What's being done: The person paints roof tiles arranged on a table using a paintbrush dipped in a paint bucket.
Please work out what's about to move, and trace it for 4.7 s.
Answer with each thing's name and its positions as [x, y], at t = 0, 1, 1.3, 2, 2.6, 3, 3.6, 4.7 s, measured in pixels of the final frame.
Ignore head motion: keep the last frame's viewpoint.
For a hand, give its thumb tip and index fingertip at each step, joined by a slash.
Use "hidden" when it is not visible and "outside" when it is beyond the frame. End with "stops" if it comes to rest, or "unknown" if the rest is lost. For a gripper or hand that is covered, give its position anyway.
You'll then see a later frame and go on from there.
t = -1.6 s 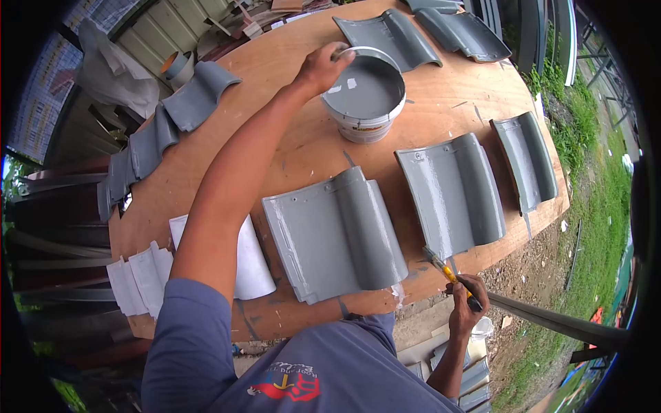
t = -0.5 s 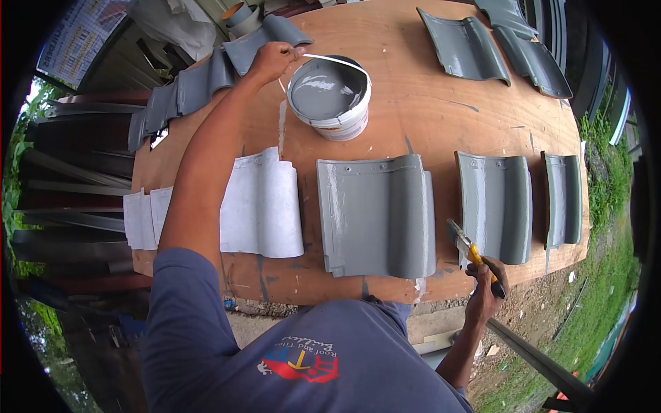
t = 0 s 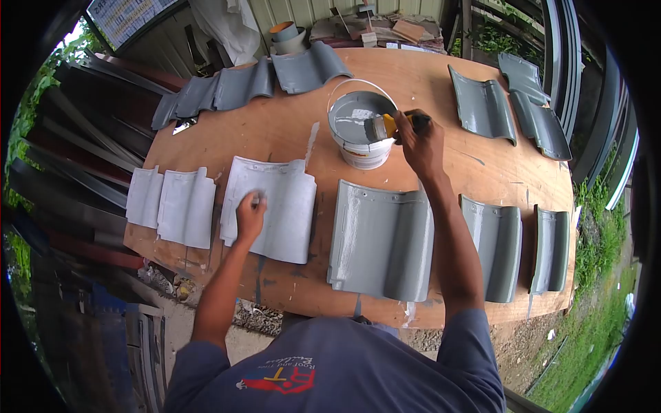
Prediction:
yellow and black handled paintbrush: [391, 125] [366, 111] [367, 125] [263, 164] [263, 162] [235, 156] [232, 161] [224, 167]
left hand: [265, 199]/[262, 193] [188, 285]/[181, 285] [192, 271]/[187, 277] [186, 273]/[189, 281] stops
right hand: [397, 113]/[399, 125] [372, 96]/[374, 105] [381, 126]/[379, 125] [261, 152]/[267, 155] [259, 150]/[266, 153] [234, 147]/[240, 150] [235, 161]/[235, 160] [227, 170]/[226, 165]

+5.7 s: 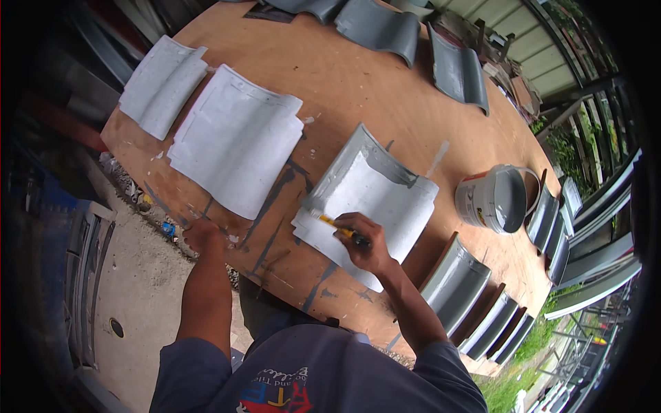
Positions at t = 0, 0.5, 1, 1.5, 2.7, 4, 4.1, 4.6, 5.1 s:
yellow and black handled paintbrush: [333, 223] [549, 224] [517, 200] hidden [356, 212] [304, 224] [295, 234] [300, 224] [353, 180]
left hand: [191, 224]/[191, 233] [225, 238]/[204, 229] [203, 221]/[201, 228] unknown
right hand: [340, 232]/[342, 222] [556, 232]/[554, 229] [526, 202]/[524, 198] unknown

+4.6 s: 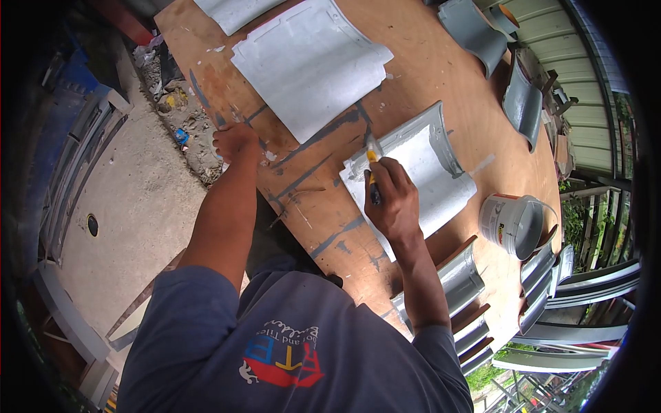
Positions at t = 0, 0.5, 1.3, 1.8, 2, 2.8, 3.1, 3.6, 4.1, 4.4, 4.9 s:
yellow and black handled paintbrush: [372, 161] [427, 144] [413, 166] [430, 152] [364, 197] [356, 196] [364, 187] [355, 179] [360, 191] [407, 217] [546, 245]
right hand: [373, 186]/[370, 169] [425, 156]/[431, 151] [422, 170]/[422, 167] [429, 160]/[434, 157] [369, 206]/[374, 196] [359, 209]/[362, 203] [367, 203]/[369, 196] [367, 203]/[360, 191] [368, 222]/[365, 208] [414, 229]/[417, 219] [559, 245]/[549, 250]

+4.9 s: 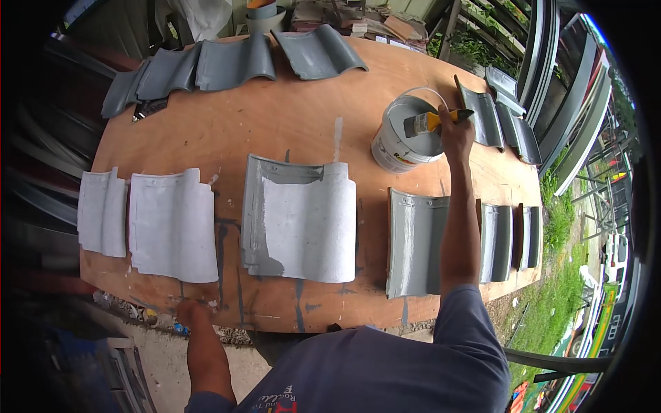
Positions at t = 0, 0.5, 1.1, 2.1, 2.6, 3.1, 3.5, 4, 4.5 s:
yellow and black handled paintbrush: [435, 121] [421, 122] [289, 242] [280, 193] [267, 270] [267, 194] [277, 257] [283, 224] [290, 192]
left hand: [200, 300]/[191, 310] [189, 303]/[193, 310] [188, 303]/[190, 314] [193, 301]/[188, 319] [179, 310]/[187, 317] [180, 310]/[188, 317] [179, 310]/[187, 317] [186, 303]/[188, 317] [181, 309]/[188, 316]
right hand: [442, 106]/[444, 118] [427, 110]/[430, 120] [296, 239]/[294, 233] [287, 197]/[285, 192] [281, 267]/[274, 260] [275, 199]/[271, 193] [286, 259]/[282, 252] [291, 227]/[288, 220] [296, 198]/[292, 190]

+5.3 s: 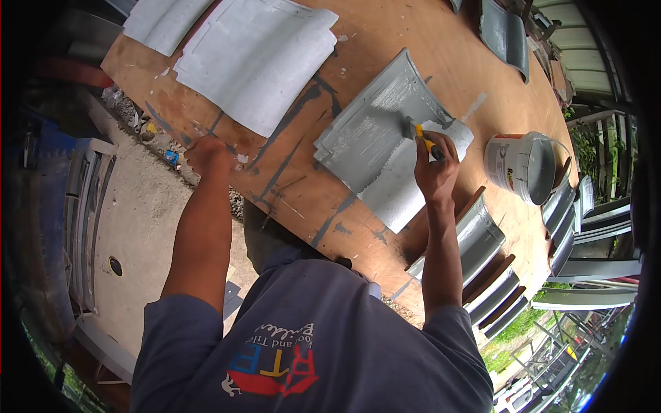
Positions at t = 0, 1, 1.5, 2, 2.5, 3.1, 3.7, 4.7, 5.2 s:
yellow and black handled paintbrush: [420, 135] [329, 215] [381, 173] [458, 166] [560, 181] [558, 183] [450, 189] [484, 146] [458, 118]
left hand: [194, 147]/[199, 156] [197, 144]/[201, 153] [187, 145]/[192, 154] [219, 146]/[206, 148] [226, 144]/[211, 149] [222, 146]/[209, 152] [227, 154]/[211, 150] [204, 142]/[203, 155] [196, 144]/[197, 156]
right hand: [416, 144]/[421, 137] [343, 220]/[338, 207] [387, 181]/[387, 175] [457, 174]/[465, 169] [571, 180]/[562, 186] [567, 184]/[562, 183] [449, 199]/[455, 187] [486, 151]/[489, 145] [464, 120]/[466, 113]

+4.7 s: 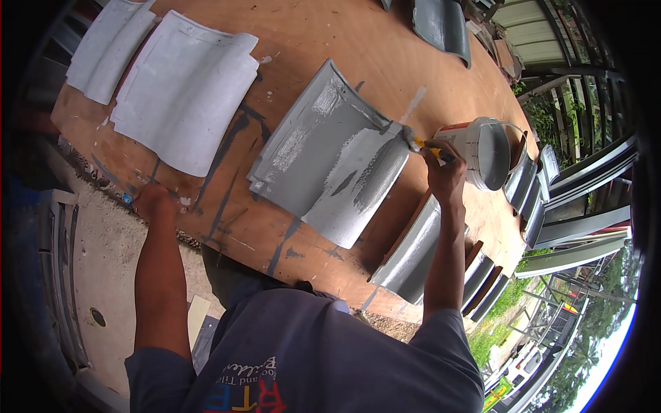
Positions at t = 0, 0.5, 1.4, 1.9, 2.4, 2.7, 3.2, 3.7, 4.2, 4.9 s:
yellow and black handled paintbrush: [423, 146] [391, 123] [392, 116] [361, 173] [400, 107] [400, 114] [331, 177] [386, 111] [379, 136] [421, 122]
left hand: [150, 188]/[152, 200] [142, 191]/[146, 202] [138, 193]/[146, 200] [138, 194]/[146, 201] [139, 194]/[145, 202] [141, 195]/[146, 203] [140, 193]/[146, 201] [140, 192]/[145, 202] [141, 192]/[145, 202] [173, 205]/[159, 197]
right hand: [426, 150]/[429, 143] [398, 123]/[398, 116] [395, 115]/[398, 110] [368, 171]/[365, 170] [391, 109]/[401, 109] [393, 114]/[397, 111] [335, 178]/[337, 172] [382, 114]/[386, 113] [367, 142]/[372, 140] [410, 124]/[416, 124]

